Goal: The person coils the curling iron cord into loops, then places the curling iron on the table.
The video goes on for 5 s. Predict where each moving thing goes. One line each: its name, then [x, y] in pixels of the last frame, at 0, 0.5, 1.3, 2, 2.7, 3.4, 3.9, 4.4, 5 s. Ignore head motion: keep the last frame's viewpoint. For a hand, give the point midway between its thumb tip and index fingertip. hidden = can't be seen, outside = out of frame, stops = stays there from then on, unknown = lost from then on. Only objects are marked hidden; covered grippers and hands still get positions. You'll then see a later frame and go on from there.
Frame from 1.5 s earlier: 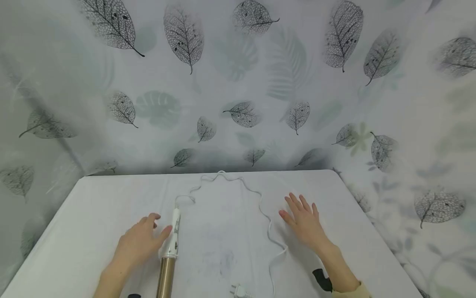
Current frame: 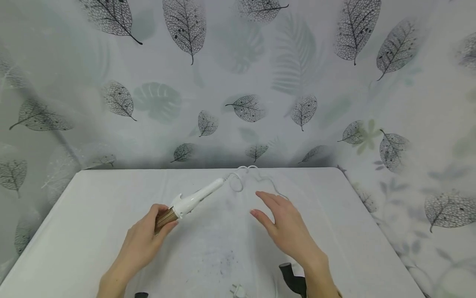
white and gold curling iron with cord: [183, 207] [185, 219] [184, 229] [201, 247] [196, 231] [185, 218] [183, 219] [177, 214] [177, 218]
left hand: [176, 216] [177, 227] [178, 237] [195, 256] [189, 243] [175, 235] [176, 234] [168, 230] [170, 229]
right hand: [256, 203] [248, 212] [254, 258] [234, 231] [237, 218] [236, 211] [228, 210] [225, 219] [231, 226]

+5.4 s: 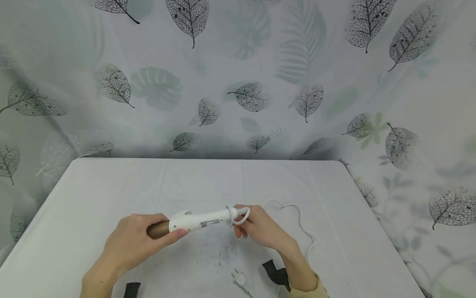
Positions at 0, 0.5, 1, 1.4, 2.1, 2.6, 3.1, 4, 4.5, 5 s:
white and gold curling iron with cord: [187, 223] [193, 238] [196, 240] [192, 232] [187, 218] [173, 208] [181, 214] [189, 237] [195, 244] [196, 241]
left hand: [178, 233] [184, 250] [187, 252] [186, 244] [179, 232] [162, 227] [171, 230] [177, 249] [184, 257] [189, 252]
right hand: [236, 224] [235, 224] [231, 229] [232, 227] [227, 226] [223, 225] [222, 229] [233, 229] [234, 231] [228, 230]

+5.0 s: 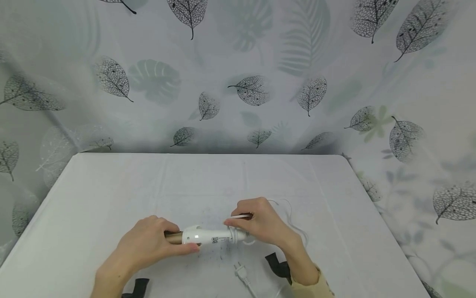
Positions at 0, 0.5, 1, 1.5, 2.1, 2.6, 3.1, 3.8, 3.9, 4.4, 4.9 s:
white and gold curling iron with cord: [198, 237] [194, 226] [189, 214] [183, 207] [178, 200] [186, 207] [196, 227] [198, 235] [199, 235] [201, 236] [198, 229]
left hand: [190, 248] [188, 237] [180, 229] [175, 225] [170, 218] [179, 222] [189, 241] [189, 247] [190, 248] [193, 247] [192, 240]
right hand: [230, 226] [231, 224] [225, 220] [227, 213] [230, 212] [236, 213] [234, 211] [235, 214] [235, 216] [233, 218] [229, 219]

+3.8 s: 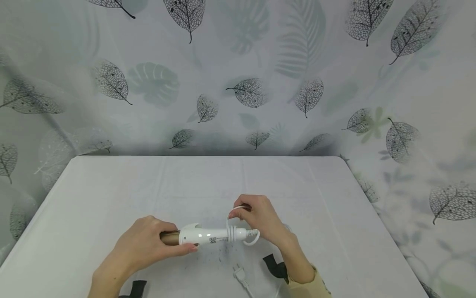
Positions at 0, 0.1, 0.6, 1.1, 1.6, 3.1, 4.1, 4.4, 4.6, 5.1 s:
white and gold curling iron with cord: [196, 236] [197, 237] [199, 237] [195, 230] [190, 221] [184, 203] [199, 220] [198, 224] [199, 226] [200, 234]
left hand: [187, 248] [188, 249] [191, 248] [190, 241] [185, 233] [179, 220] [191, 234] [191, 236] [191, 239] [191, 246]

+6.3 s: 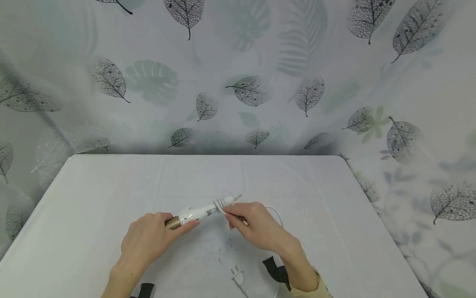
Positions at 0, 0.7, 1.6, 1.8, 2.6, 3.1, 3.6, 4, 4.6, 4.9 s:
white and gold curling iron with cord: [191, 215] [180, 201] [192, 207] [194, 213] [199, 229] [204, 238] [201, 232] [194, 223] [185, 207] [182, 201]
left hand: [185, 230] [175, 220] [186, 224] [187, 228] [191, 242] [195, 248] [196, 242] [190, 235] [180, 223] [176, 219]
right hand: [225, 218] [229, 211] [236, 209] [241, 207] [240, 209] [235, 214] [228, 220] [224, 220] [223, 213] [228, 208]

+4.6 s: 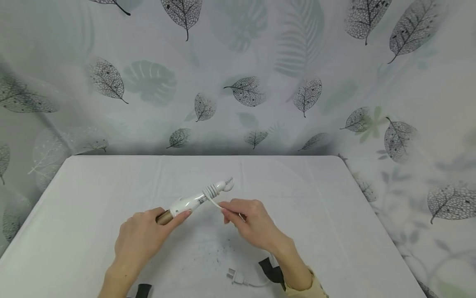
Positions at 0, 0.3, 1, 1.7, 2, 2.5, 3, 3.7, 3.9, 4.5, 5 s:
white and gold curling iron with cord: [183, 207] [180, 201] [193, 210] [199, 231] [202, 237] [203, 236] [199, 227] [184, 204] [178, 200] [186, 205] [194, 215]
left hand: [178, 223] [174, 220] [186, 226] [192, 243] [191, 250] [191, 249] [191, 240] [178, 222] [176, 218] [181, 219] [189, 229]
right hand: [222, 213] [226, 208] [234, 207] [236, 212] [238, 214] [232, 217] [227, 223] [222, 219] [227, 216] [231, 220] [237, 211]

